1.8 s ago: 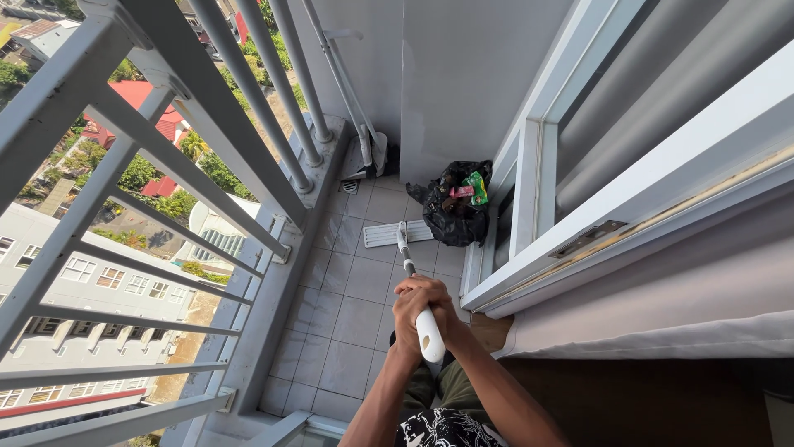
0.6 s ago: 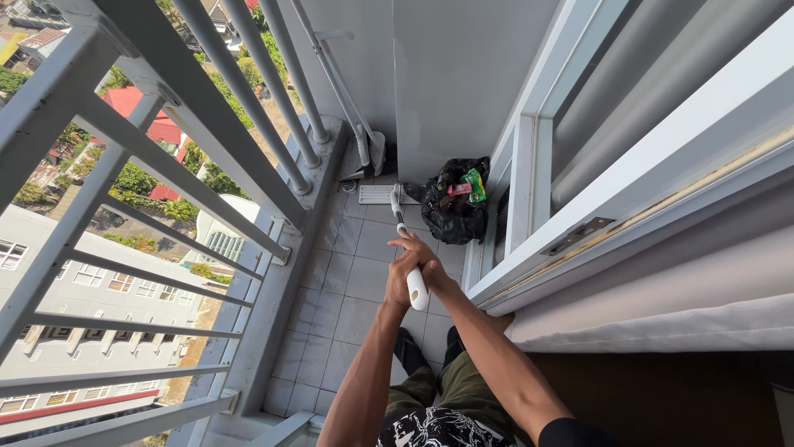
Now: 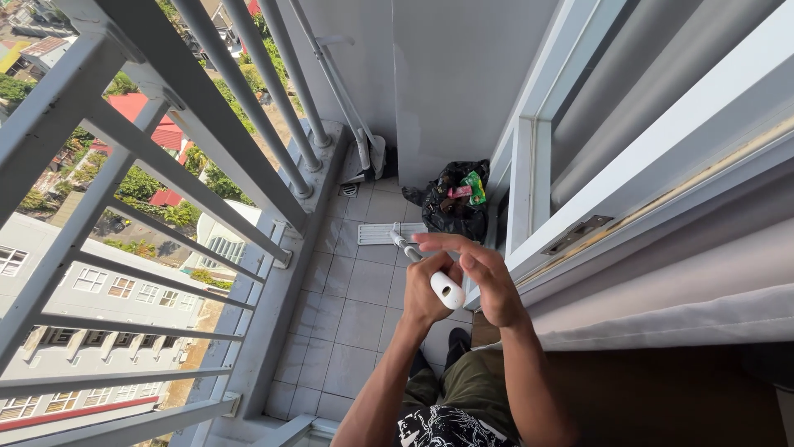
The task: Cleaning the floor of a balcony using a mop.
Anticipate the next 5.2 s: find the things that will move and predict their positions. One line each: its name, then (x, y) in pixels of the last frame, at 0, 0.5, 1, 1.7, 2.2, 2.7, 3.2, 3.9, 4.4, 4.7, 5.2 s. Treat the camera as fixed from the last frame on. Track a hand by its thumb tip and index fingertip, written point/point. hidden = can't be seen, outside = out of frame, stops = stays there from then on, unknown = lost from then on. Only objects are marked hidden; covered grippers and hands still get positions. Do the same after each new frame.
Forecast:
white flat mop: (411, 252) (387, 250) (375, 236) (386, 234) (398, 247) (390, 245) (390, 230) (397, 229) (393, 240) (396, 238) (396, 230)
left hand: (458, 268)/(449, 273) (421, 281)/(419, 270) (405, 269)/(399, 275) (416, 257)/(411, 257) (426, 247)/(416, 243) (411, 262)/(405, 261) (385, 286)/(379, 287) (419, 265)/(411, 270) (417, 263)/(405, 260) (414, 265)/(408, 261) (416, 256)/(416, 250)
right hand: (460, 253)/(424, 246) (402, 313)/(367, 328) (374, 295)/(357, 288) (393, 274)/(385, 276) (392, 259)/(379, 262) (373, 275)/(360, 271) (377, 271)/(371, 277) (388, 271)/(384, 272) (383, 273)/(375, 275) (384, 269)/(371, 265) (387, 260)/(381, 260)

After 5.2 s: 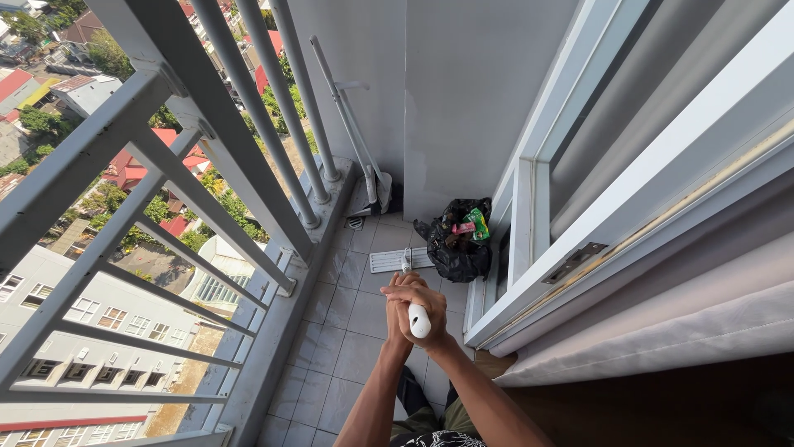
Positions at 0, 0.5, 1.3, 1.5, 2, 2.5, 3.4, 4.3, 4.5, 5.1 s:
left hand: (425, 294)/(425, 288) (428, 280)/(422, 278) (441, 270)/(438, 267) (444, 270)/(436, 254) (429, 301)/(437, 276) (416, 292)/(436, 289) (421, 311)/(432, 310) (429, 296)/(427, 294) (429, 298)/(425, 292) (424, 294)/(430, 277)
right hand: (398, 296)/(392, 295) (407, 284)/(397, 277) (423, 246)/(410, 237) (428, 237)/(409, 221) (403, 318)/(396, 336) (403, 319)/(396, 328) (408, 325)/(400, 332) (412, 298)/(396, 309) (413, 305)/(397, 313) (403, 312)/(388, 318)

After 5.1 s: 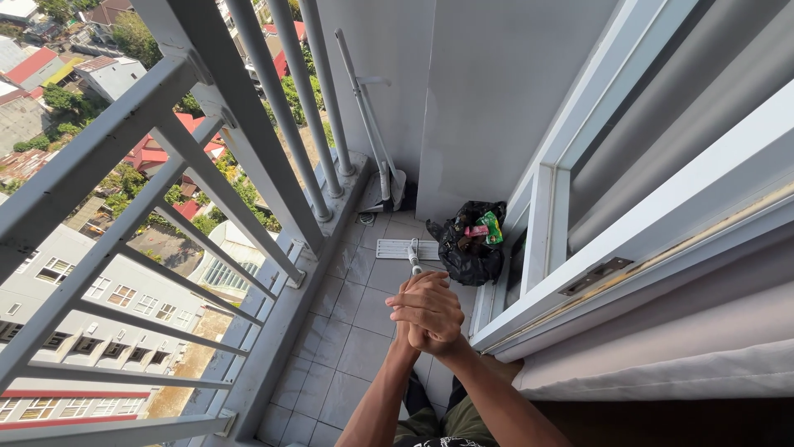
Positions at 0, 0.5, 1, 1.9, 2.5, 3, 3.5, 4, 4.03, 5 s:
white flat mop: (416, 267) (413, 261) (418, 251) (412, 260) (408, 261) (406, 260) (413, 261) (418, 274) (418, 273) (414, 264)
left hand: (433, 292)/(439, 275) (433, 293)/(438, 284) (438, 286)/(438, 281) (424, 286)/(421, 286) (420, 290)/(417, 278) (425, 295)/(420, 285) (436, 301)/(431, 299) (437, 301)/(433, 303) (436, 300)/(433, 300) (430, 313)/(421, 310)
right hand: (412, 309)/(397, 314) (412, 309)/(399, 312) (425, 296)/(411, 299) (411, 287)/(394, 290) (395, 297)/(378, 300) (398, 305)/(383, 307) (414, 308)/(401, 313) (415, 312)/(397, 311) (414, 311)/(397, 310) (404, 325)/(400, 332)

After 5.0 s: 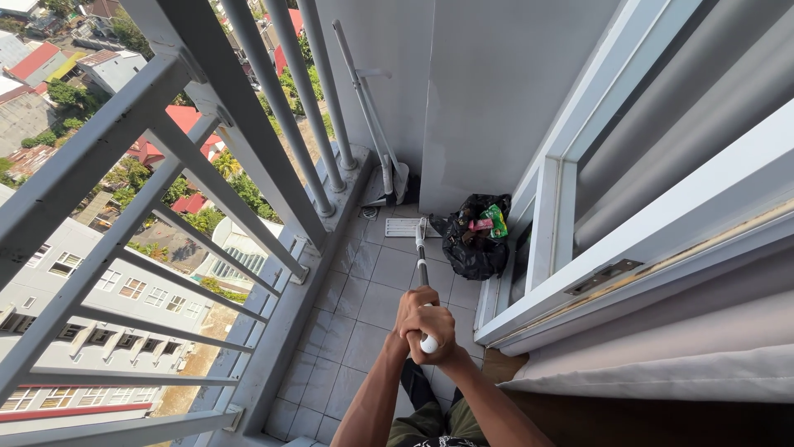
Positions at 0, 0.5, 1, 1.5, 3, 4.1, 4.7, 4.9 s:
white flat mop: (422, 263) (424, 283) (423, 281) (419, 266) (415, 246) (416, 251) stops
left hand: (438, 313)/(429, 309) (460, 309)/(450, 308) (452, 308)/(457, 299) (417, 287)/(423, 295) (445, 283)/(435, 276) (425, 274)/(439, 269) (427, 270)/(434, 279) (424, 279)/(439, 283)
right hand: (413, 326)/(409, 334) (445, 349)/(408, 319) (400, 321)/(394, 301) (380, 318)/(381, 294) (401, 263)/(401, 252) (383, 291)/(382, 276) (380, 287)/(381, 276) (386, 283)/(387, 273)

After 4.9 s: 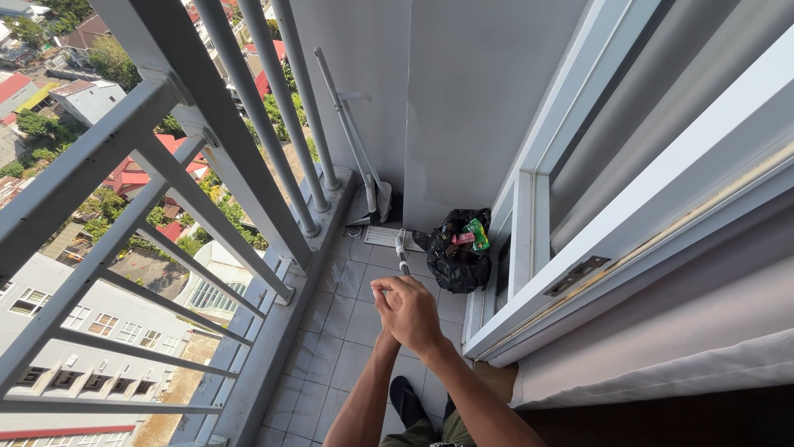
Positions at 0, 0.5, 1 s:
white flat mop: (403, 264) (397, 271) (418, 275)
left hand: (411, 290)/(427, 294) (451, 260)/(437, 256) (450, 237)/(446, 243)
right hand: (374, 293)/(375, 284) (417, 208)/(413, 203) (401, 188)/(380, 183)

